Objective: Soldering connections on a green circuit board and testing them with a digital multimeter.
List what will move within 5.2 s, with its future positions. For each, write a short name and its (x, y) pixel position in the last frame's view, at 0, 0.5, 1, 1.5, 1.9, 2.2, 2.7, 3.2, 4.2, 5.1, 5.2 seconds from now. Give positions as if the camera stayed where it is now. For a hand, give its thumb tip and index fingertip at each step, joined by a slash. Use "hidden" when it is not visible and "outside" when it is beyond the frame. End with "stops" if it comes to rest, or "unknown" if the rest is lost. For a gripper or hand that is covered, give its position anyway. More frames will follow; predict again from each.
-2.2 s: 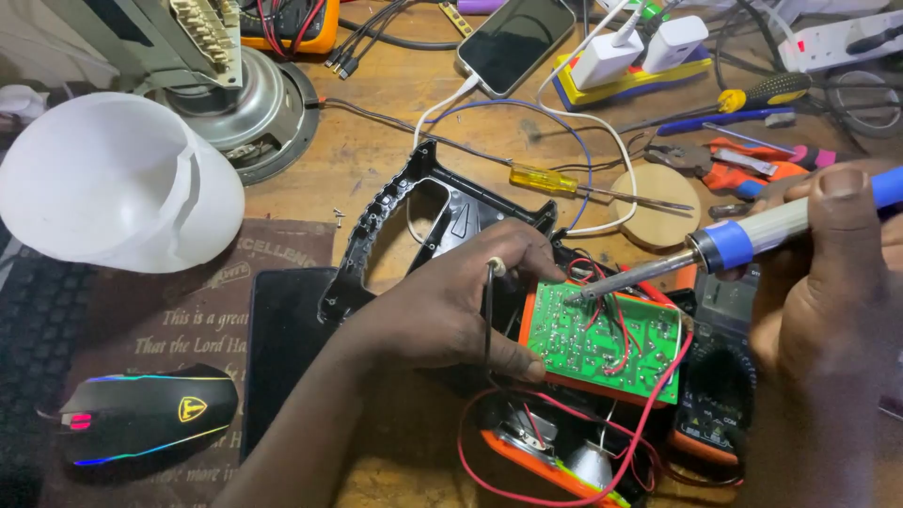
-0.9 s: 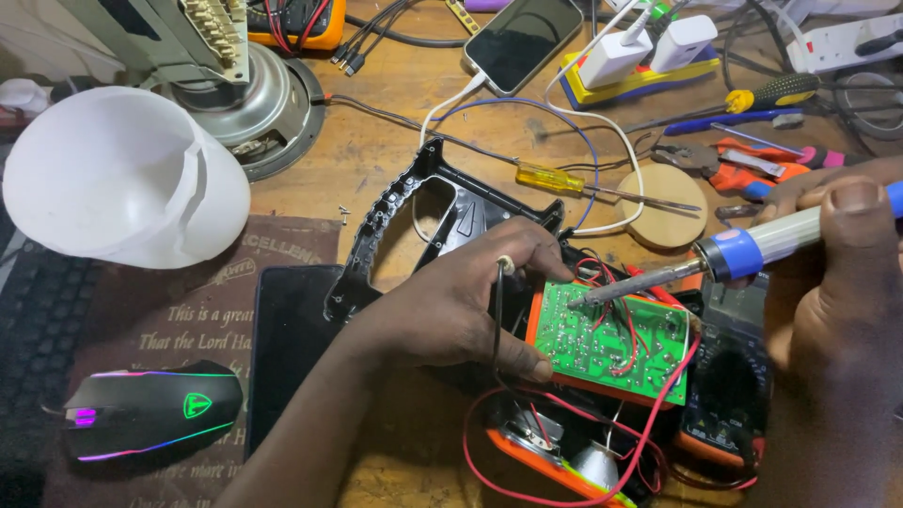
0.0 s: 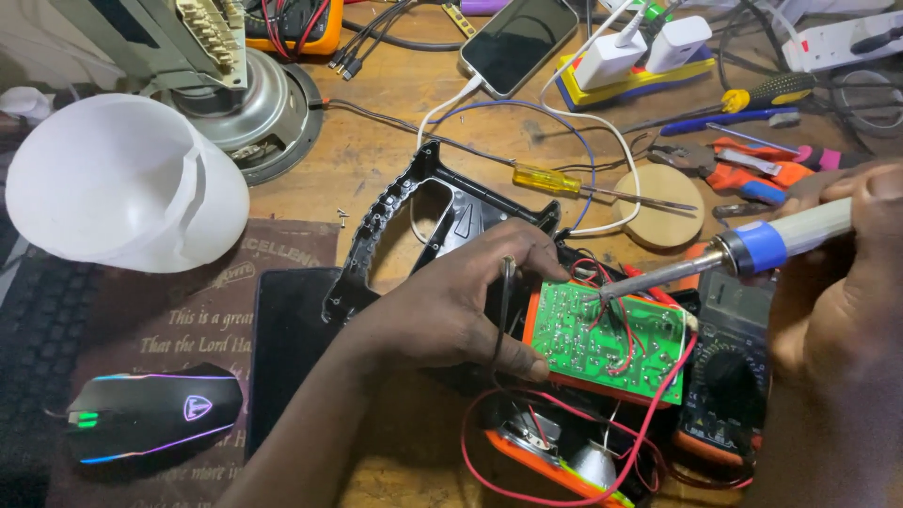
blue and white soldering iron: (776, 241) (751, 247) (756, 253) (768, 245) (754, 242) (752, 241) (750, 241) (756, 248) (759, 247) (764, 256) (768, 256)
right hand: (880, 182)/(844, 200) (840, 183)/(818, 203) (842, 190)/(817, 212) (861, 192)/(833, 207) (855, 182)/(821, 202) (853, 181)/(817, 198) (837, 186)/(805, 200) (838, 204)/(821, 207) (850, 192)/(824, 201) (850, 203)/(833, 206) (862, 211)/(840, 213)

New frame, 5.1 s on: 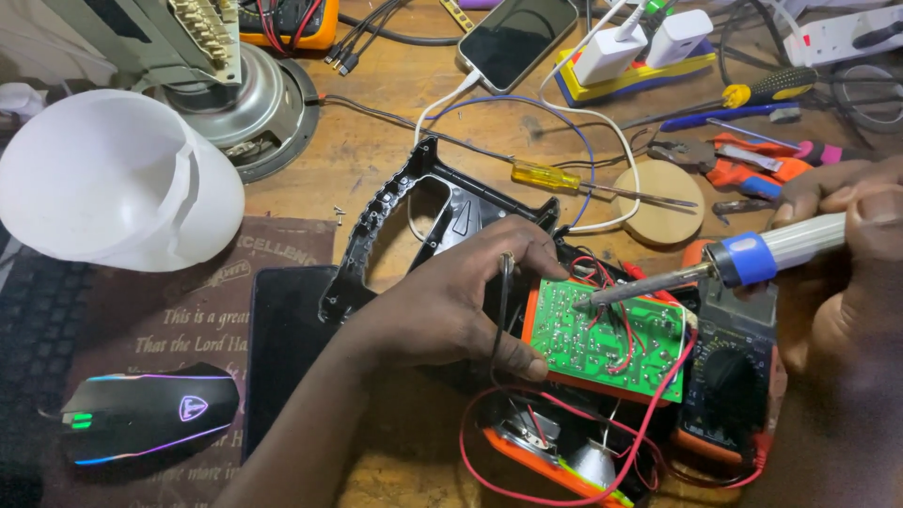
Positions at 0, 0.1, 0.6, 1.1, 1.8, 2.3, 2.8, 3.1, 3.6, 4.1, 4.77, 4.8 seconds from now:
blue and white soldering iron: (769, 253) (773, 253) (775, 257) (777, 263) (761, 268) (741, 259) (743, 260) (738, 257) (765, 257) (751, 260) (744, 262) (739, 262)
right hand: (858, 198)/(840, 202) (870, 207)/(847, 209) (862, 208)/(864, 216) (863, 214)/(849, 221) (851, 216)/(836, 222) (818, 194)/(797, 204) (821, 195)/(797, 207) (811, 199)/(782, 209) (852, 200)/(824, 208) (830, 193)/(808, 204) (826, 196)/(804, 205) (820, 196)/(799, 207)

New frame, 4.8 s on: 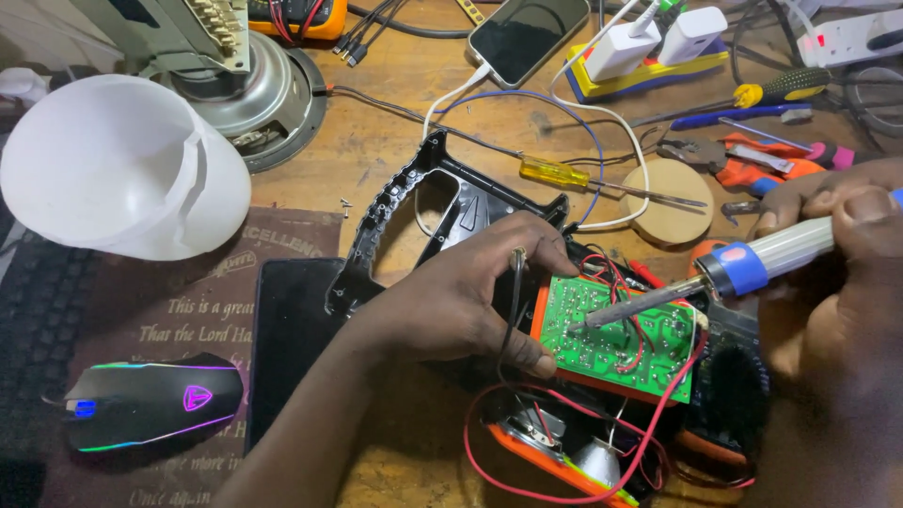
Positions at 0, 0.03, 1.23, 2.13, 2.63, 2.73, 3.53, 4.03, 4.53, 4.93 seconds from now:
blue and white soldering iron: (759, 261) (753, 261) (755, 267) (748, 267) (749, 266) (750, 266) (739, 265) stops
right hand: (847, 195)/(822, 205) (840, 196)/(817, 206) (847, 202)/(825, 215) (836, 213)/(813, 217) (838, 206)/(810, 220) (837, 213)/(818, 221) (835, 208)/(824, 217) (830, 210)/(804, 219) (830, 222)/(808, 225) (832, 212)/(811, 221)

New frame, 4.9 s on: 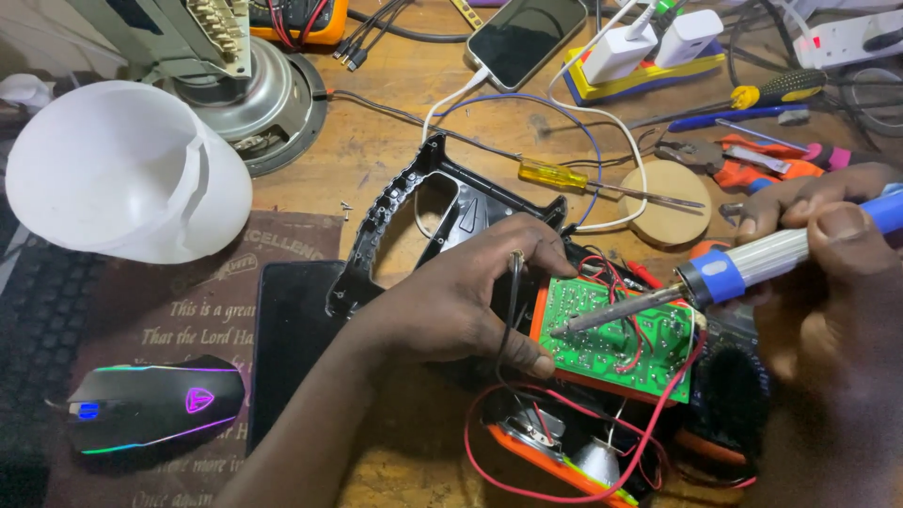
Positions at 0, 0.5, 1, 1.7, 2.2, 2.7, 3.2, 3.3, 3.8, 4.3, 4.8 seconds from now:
blue and white soldering iron: (736, 270) (734, 267) (736, 272) (741, 276) (740, 265) (739, 268) (742, 276) (743, 278) (756, 258) (743, 269) (742, 269)
right hand: (824, 211)/(804, 220) (823, 210)/(802, 215) (826, 213)/(805, 224) (853, 220)/(828, 225) (838, 207)/(818, 218) (833, 210)/(813, 223) (839, 228)/(821, 227) (845, 231)/(822, 229) (869, 204)/(844, 213) (854, 215)/(828, 220) (853, 215)/(831, 221)

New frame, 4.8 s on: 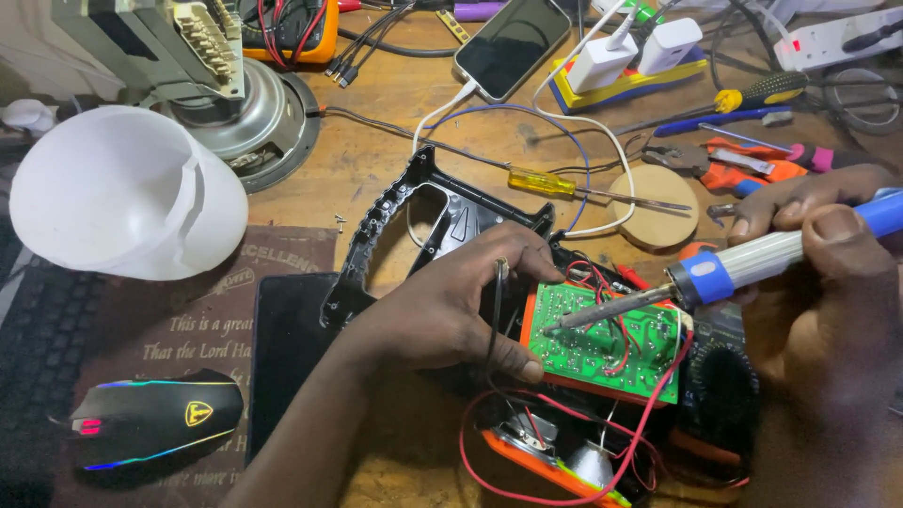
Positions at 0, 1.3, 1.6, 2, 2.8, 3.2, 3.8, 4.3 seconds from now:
blue and white soldering iron: (725, 271) outside outside outside stops
red multimeter probe: (638, 282) (638, 282) (638, 282) (638, 282) (638, 282) (649, 283) (741, 241) (679, 307)
black multimeter probe: (502, 270) (480, 262) (479, 254) (484, 258) (485, 247) (485, 264) (492, 259) (485, 262)
left hand: (531, 379)/(556, 285) (517, 253)/(547, 250) (512, 239)/(549, 233) (508, 228)/(555, 233) (511, 237)/(552, 250) (508, 243)/(554, 248) (538, 278)/(543, 252) (542, 279)/(546, 266)
right hand: (819, 217)/(801, 223) outside outside outside (787, 436)/(794, 393) (715, 349)/(669, 307) (789, 267)/(760, 238) (649, 304)/(633, 303)

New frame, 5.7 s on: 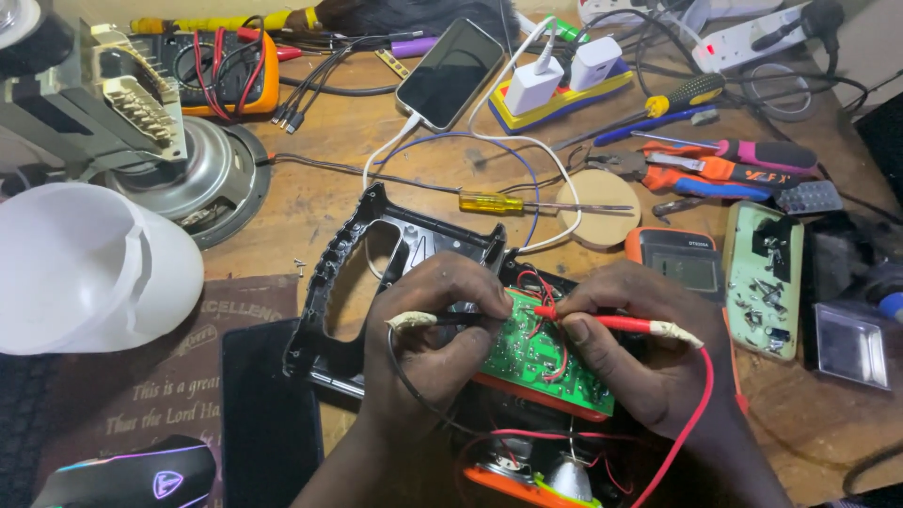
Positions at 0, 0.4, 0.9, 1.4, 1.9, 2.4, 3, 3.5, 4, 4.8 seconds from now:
black multimeter probe: (443, 319) (449, 317) (453, 316) (450, 317) (431, 308) (423, 317) (431, 320) stops
left hand: (494, 319)/(498, 321) (495, 327)/(503, 323) (498, 325)/(506, 322) (497, 319)/(503, 324) (483, 321)/(486, 313) (477, 327)/(486, 313) (484, 330)/(488, 321) (482, 325)/(492, 324) (486, 323)/(491, 322) (489, 320)/(491, 322)

